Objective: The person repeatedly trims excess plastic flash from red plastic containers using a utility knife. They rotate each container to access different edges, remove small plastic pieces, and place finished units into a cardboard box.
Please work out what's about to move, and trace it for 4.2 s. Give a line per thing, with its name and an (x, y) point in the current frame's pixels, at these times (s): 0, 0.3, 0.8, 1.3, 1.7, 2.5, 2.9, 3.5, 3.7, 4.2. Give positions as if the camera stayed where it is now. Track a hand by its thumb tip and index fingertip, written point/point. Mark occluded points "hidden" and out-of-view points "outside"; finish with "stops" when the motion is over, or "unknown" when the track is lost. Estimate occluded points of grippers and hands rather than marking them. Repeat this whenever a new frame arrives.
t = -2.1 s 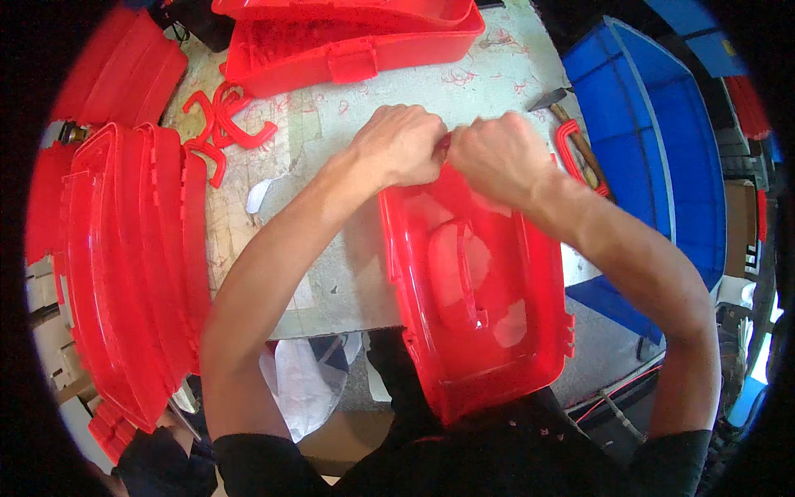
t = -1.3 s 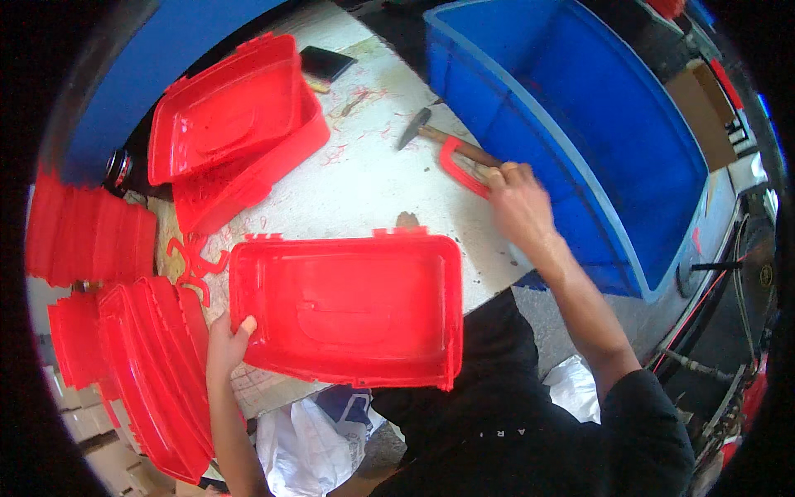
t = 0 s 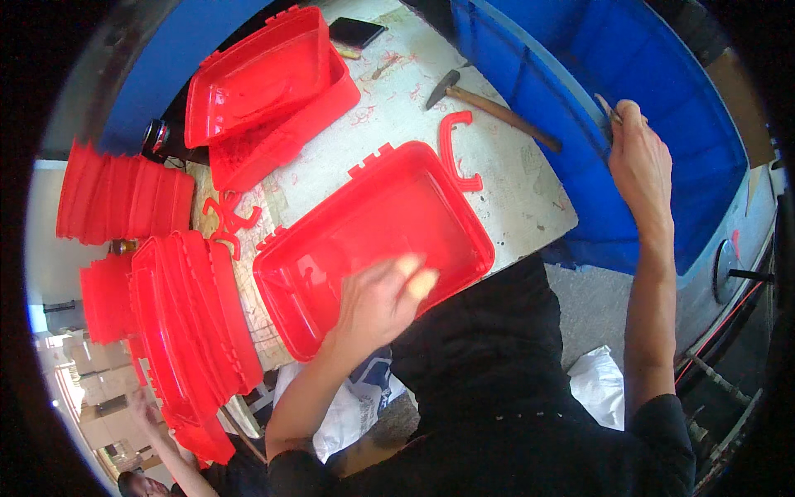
red plastic toolbox lid: (370, 242) (369, 235) (379, 256) (377, 254) (383, 257) stops
small trimming knife: (610, 114) (550, 201) (475, 209) (462, 189) (465, 205) (508, 228) (468, 169) (483, 184) (495, 211) (516, 271)
left hand: (432, 281)/(421, 264) (473, 318)/(484, 291) (404, 171)/(381, 163) (404, 170)/(382, 164) (402, 170)/(378, 162) (401, 163)/(381, 163) (405, 163)/(390, 164) stops
right hand: (619, 118)/(619, 110) (542, 215)/(541, 192) (466, 187)/(465, 212) (457, 183)/(458, 203) (462, 199)/(465, 217) (508, 224)/(506, 235) (476, 169)/(482, 172) (488, 189)/(504, 197) (497, 215)/(515, 222) (524, 278)/(530, 281)

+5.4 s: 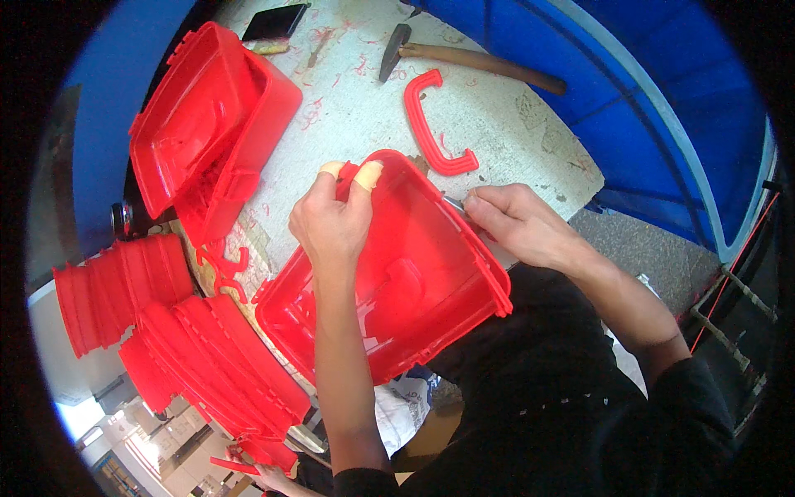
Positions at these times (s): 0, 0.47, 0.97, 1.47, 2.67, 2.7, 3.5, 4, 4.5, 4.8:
red plastic toolbox lid: (385, 271) (384, 267) (372, 290) (389, 286) (389, 267) (388, 267) (393, 266) (387, 261) (390, 266) (394, 264)
small trimming knife: (462, 207) (515, 214) (592, 225) (507, 251) (484, 226) (478, 215) (519, 328) (497, 236) (476, 207) (489, 225)
left hand: (370, 165)/(345, 171) (372, 162)/(347, 163) (260, 307)/(269, 321) (395, 220)/(361, 207) (370, 194)/(342, 204) (370, 193)/(344, 204) (373, 185)/(344, 191) (362, 192)/(340, 197) (364, 191)/(346, 196) (366, 185)/(349, 192)
right hand: (468, 204)/(476, 227) (497, 234)/(513, 214) (579, 222)/(577, 222) (511, 238)/(508, 262) (520, 226)/(528, 220) (509, 204)/(519, 199) (555, 313)/(566, 311) (521, 219)/(540, 216) (499, 192)/(524, 192) (520, 216)/(544, 217)

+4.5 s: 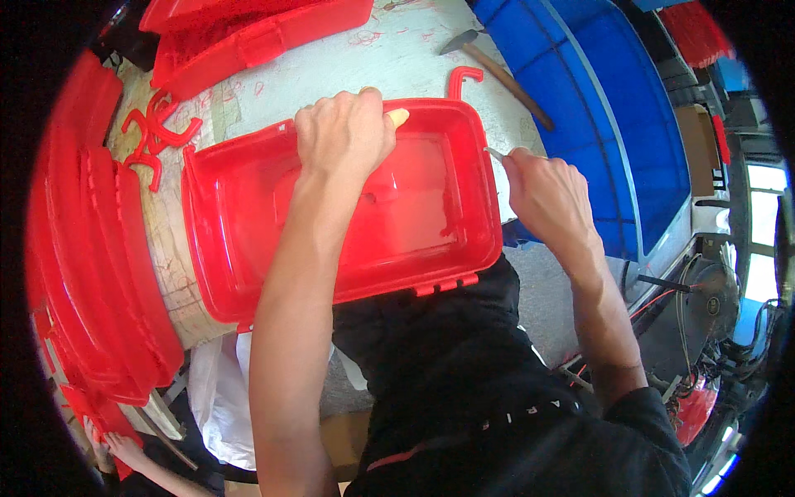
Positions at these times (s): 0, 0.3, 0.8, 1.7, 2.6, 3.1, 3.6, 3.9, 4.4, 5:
red plastic toolbox lid: (348, 207) (351, 208) (350, 207) (347, 202) (320, 197) (328, 206) (375, 197) (388, 206) (392, 211) (389, 216)
small trimming knife: (501, 158) (505, 174) (513, 221) (542, 231) (513, 170) stops
red C-shaped plastic handle: (456, 87) (456, 87) (456, 87) (456, 87) (444, 78) (480, 256) (494, 58) (397, 165) (349, 189) (418, 179)
left hand: (386, 115)/(359, 114) (390, 111)/(361, 113) (386, 113)/(359, 108) (374, 120)/(341, 111) (366, 296)/(352, 256) (274, 129)/(255, 145) (261, 143)/(226, 135) (302, 104)/(280, 106) (305, 102)/(287, 110) (311, 122)/(287, 125)
right hand: (509, 161)/(518, 172) (517, 184)/(527, 195) (524, 230)/(532, 239) (521, 238)/(525, 241) (457, 92)/(467, 95) (478, 232)/(465, 221) (473, 66)/(454, 56) (405, 171)/(402, 173) (396, 205)/(392, 187) (445, 169)/(436, 174)

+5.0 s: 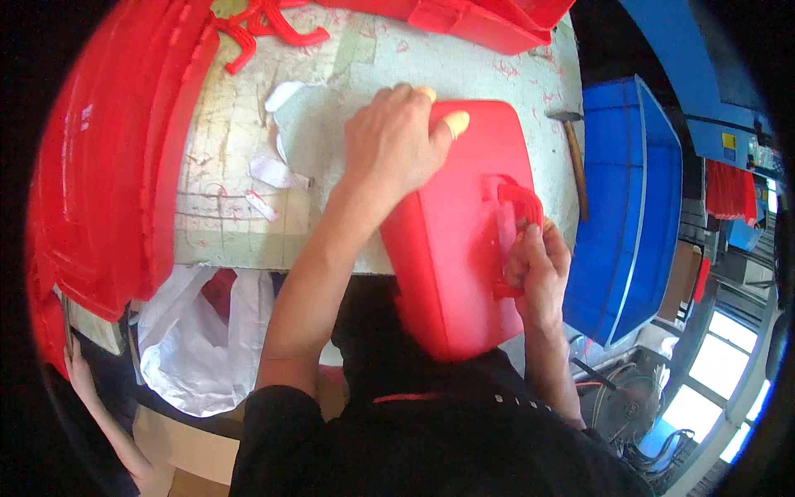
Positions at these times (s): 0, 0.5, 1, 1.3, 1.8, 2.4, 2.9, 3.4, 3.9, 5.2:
red plastic toolbox lid: (457, 230) (456, 228) (449, 225) (456, 226) (415, 258) (393, 399) (462, 307) (450, 299) (447, 298) hidden
small trimming knife: (558, 241) (558, 241) (558, 241) (558, 241) (538, 240) (511, 289) (542, 298) (497, 283) (490, 301) (530, 157)
red C-shaped plastic handle: (534, 230) (510, 235) (502, 228) (518, 226) (445, 238) (374, 437) (496, 287) (487, 304) (483, 303) hidden
left hand: (453, 119)/(422, 102) (477, 133)/(471, 112) (461, 139)/(467, 116) (445, 140)/(448, 108) (477, 180)/(453, 167) (342, 425)/(320, 387) (455, 304)/(413, 239) (421, 321)/(400, 261) (364, 322)/(405, 276) unknown
right hand: (531, 222)/(519, 221) (511, 200)/(508, 194) (488, 206)/(487, 191) (509, 195)/(522, 159) (536, 251)/(552, 234) (518, 291)/(497, 291) (547, 302)/(531, 302) (509, 287)/(500, 296) (506, 306)/(501, 314) (506, 184)/(515, 168)

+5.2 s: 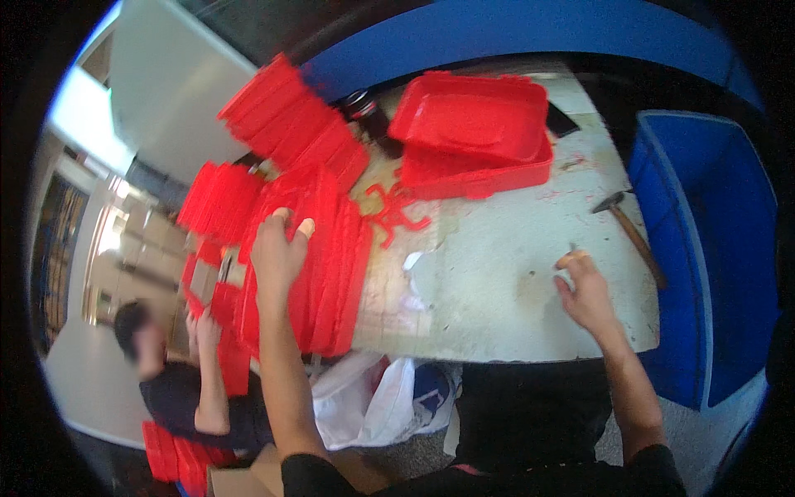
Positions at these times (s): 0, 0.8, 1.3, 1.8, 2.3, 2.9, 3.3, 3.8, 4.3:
small trimming knife: (575, 255) (574, 290) (574, 290) hidden hidden hidden hidden hidden hidden
red plastic toolbox lid: (470, 116) (490, 87) hidden hidden hidden hidden hidden hidden hidden
left hand: (309, 224)/(294, 217) (497, 140)/(485, 129) unknown
right hand: (560, 284)/(560, 269) (625, 411)/(624, 409) (649, 494)/(648, 489) unknown

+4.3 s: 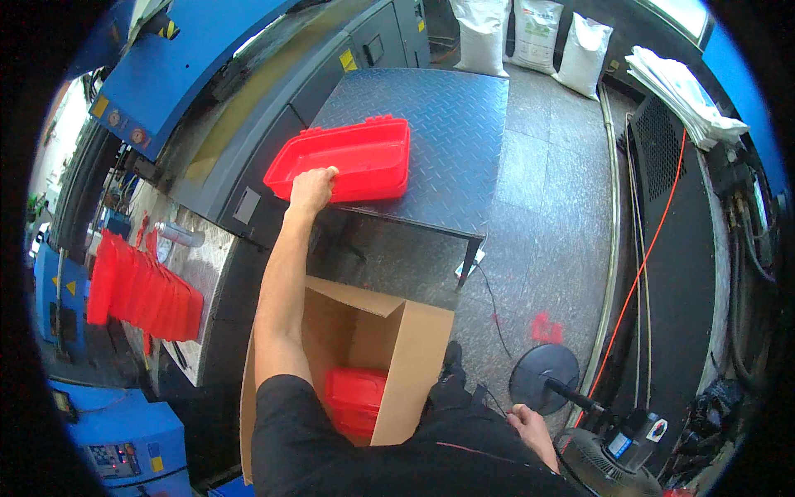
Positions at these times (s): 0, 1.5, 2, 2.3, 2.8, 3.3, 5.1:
left hand: (331, 181)/(333, 177) (409, 162)/(399, 163) (371, 173)/(369, 179) (440, 371)/(442, 367) outside outside outside
right hand: (510, 418)/(511, 413) (508, 421)/(511, 418) (509, 423)/(511, 421) (488, 373)/(495, 370) outside outside outside

